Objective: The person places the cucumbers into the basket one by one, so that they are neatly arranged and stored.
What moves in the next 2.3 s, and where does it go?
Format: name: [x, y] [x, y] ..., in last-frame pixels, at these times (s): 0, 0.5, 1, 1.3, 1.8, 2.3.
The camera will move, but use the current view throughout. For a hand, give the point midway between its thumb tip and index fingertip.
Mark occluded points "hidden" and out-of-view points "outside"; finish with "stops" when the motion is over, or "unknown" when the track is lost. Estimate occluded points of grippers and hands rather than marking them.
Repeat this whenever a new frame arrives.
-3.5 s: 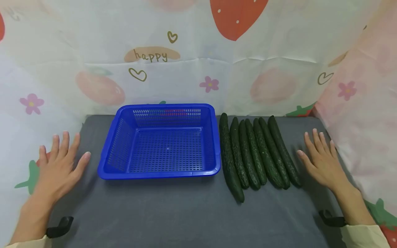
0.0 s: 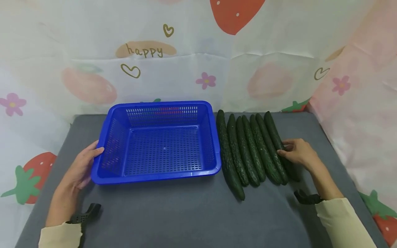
dark green cucumber: [280, 146] [281, 146] [280, 146] [281, 148] [283, 147] [276, 131]
right hand: [272, 144] [273, 145] [274, 146] [275, 147] [278, 144] [270, 136]

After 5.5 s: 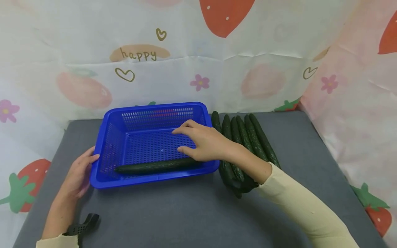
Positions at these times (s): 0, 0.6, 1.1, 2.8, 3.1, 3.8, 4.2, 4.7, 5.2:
right hand: [175, 141] [196, 135] [224, 130] [258, 137] [260, 138] [257, 140] [257, 140] [258, 139] [261, 138]

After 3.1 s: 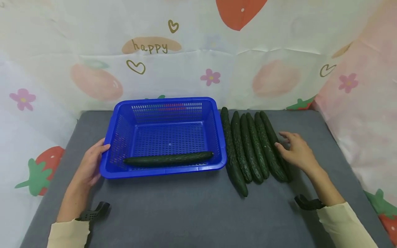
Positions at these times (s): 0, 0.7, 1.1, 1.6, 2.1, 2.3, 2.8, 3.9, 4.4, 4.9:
dark green cucumber: [275, 145] [274, 143] [274, 143] [274, 144] [279, 142] [280, 141] [279, 135] [248, 130] [231, 128] [211, 123]
right hand: [270, 137] [267, 139] [267, 139] [267, 138] [271, 137] [271, 136] [269, 131] [243, 130] [229, 130] [211, 127]

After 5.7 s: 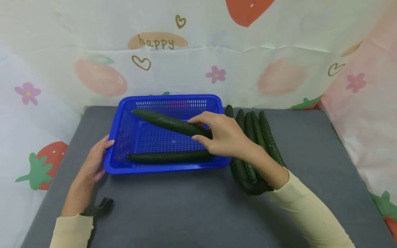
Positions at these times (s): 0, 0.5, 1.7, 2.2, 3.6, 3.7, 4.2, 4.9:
dark green cucumber: [179, 126] [167, 139] [177, 161] stops
right hand: [189, 132] [176, 141] [210, 134] [226, 131] [260, 134] [261, 135] [267, 136] [263, 139]

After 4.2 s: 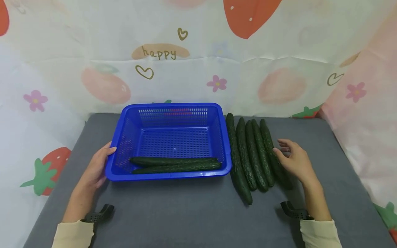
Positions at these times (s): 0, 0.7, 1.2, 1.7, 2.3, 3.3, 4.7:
bumpy dark green cucumber: [272, 154] [271, 153] [273, 154] [274, 155] [276, 156] [281, 161] [289, 163]
right hand: [267, 143] [263, 146] [263, 147] [263, 144] [263, 144] [266, 151] [275, 151]

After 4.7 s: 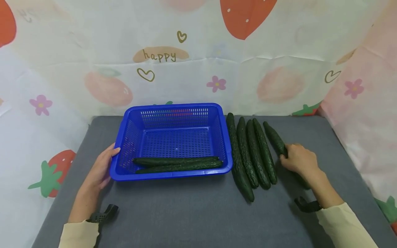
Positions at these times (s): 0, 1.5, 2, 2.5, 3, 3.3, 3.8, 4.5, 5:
bumpy dark green cucumber: [285, 155] [267, 146] [256, 144] [242, 138] [218, 129] [202, 126] [183, 128] [176, 151] [176, 151]
right hand: [275, 149] [261, 145] [252, 145] [240, 141] [220, 134] [206, 131] [190, 131] [177, 127] [187, 131]

